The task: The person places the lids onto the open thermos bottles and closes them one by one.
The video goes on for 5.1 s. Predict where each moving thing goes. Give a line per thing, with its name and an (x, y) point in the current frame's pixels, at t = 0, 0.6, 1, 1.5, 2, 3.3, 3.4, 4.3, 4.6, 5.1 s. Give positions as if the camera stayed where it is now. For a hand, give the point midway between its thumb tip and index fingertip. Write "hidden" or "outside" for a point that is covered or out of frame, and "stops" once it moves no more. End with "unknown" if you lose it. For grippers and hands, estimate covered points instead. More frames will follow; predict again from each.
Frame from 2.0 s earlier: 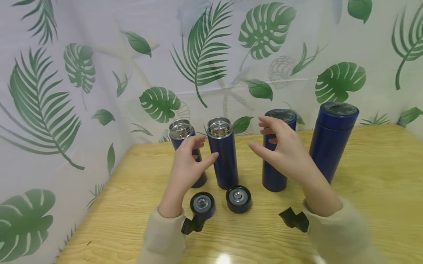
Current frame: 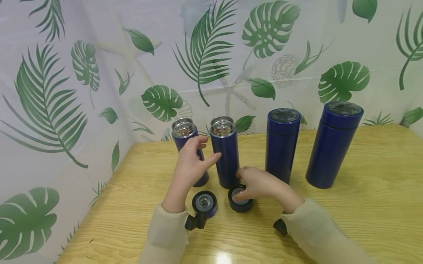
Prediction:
blue thermos bottle: (227, 155) (227, 155) (227, 155) (227, 155) (227, 155) (230, 164) (230, 167) (240, 181) stops
blue thermos lid with black top: (240, 199) (239, 198) (239, 198) (240, 192) (246, 173) (254, 144) (256, 144) (251, 139) (247, 138) (239, 139)
left hand: (221, 145) (219, 144) (219, 143) (218, 143) (222, 137) (233, 144) (234, 146) (245, 156) stops
right hand: (239, 183) (241, 190) (242, 193) (244, 186) (247, 171) (254, 141) (255, 140) (256, 133) (252, 133) (242, 138)

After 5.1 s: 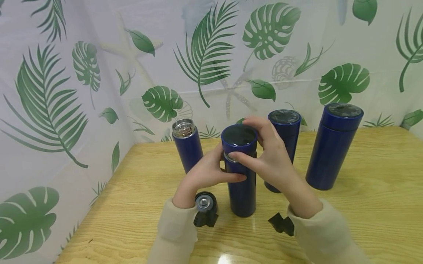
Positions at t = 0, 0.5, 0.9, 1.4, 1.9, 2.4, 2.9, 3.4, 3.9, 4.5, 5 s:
right hand: (243, 139) (240, 144) (239, 147) (240, 148) (242, 147) (243, 146) stops

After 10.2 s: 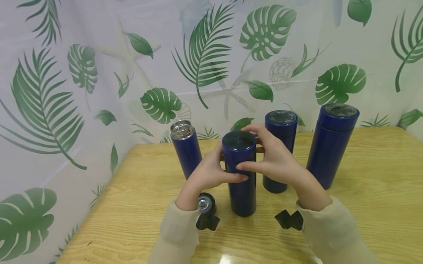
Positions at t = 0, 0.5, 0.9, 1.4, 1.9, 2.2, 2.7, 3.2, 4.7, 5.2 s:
blue thermos bottle: (242, 184) (241, 183) (241, 183) (241, 183) (243, 184) (242, 180) (234, 168) (232, 165) (230, 162) (230, 162)
blue thermos lid with black top: (239, 146) (239, 145) (239, 145) (238, 146) (239, 146) (238, 143) (228, 134) (225, 132) stops
left hand: (246, 155) (246, 154) (246, 155) (246, 155) (248, 155) (246, 152) (236, 145) (232, 142) (192, 136) (187, 139)
right hand: (244, 147) (244, 146) (245, 148) (245, 147) (246, 145) (245, 143) (247, 142) (245, 145) (240, 152) (220, 150)

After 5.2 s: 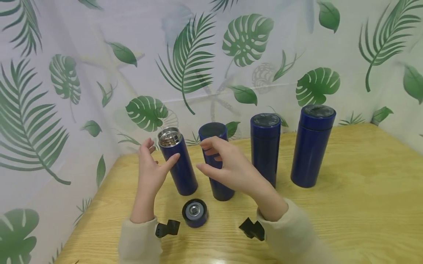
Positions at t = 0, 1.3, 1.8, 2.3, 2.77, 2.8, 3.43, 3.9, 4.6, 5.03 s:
blue thermos bottle: (180, 164) (180, 164) (178, 164) (178, 164) (178, 164) (178, 164) (178, 170) (182, 179) (203, 190) (217, 193)
blue thermos lid with black top: (195, 213) (195, 213) (193, 212) (193, 215) (192, 218) (192, 218) (192, 211) (204, 177) (226, 155) (225, 148)
left hand: (175, 145) (176, 147) (179, 148) (181, 149) (180, 150) (181, 150) (182, 154) (188, 160) (208, 170) (222, 172)
right hand: (207, 154) (199, 190) (199, 204) (200, 207) (201, 211) (202, 212) (202, 204) (209, 174) (227, 152) (228, 146)

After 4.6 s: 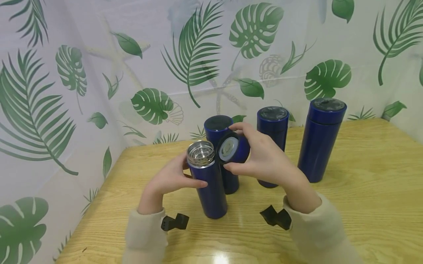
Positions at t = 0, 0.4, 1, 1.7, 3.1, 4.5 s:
blue thermos bottle: (209, 183) (223, 187) (225, 189) (225, 190) stops
blue thermos lid with black top: (233, 149) (233, 142) (219, 146) (219, 151) (220, 152) (221, 154)
left hand: (214, 164) (227, 166) (230, 166) (230, 166) (231, 168) (233, 168)
right hand: (233, 146) (235, 140) (223, 144) (221, 147) stops

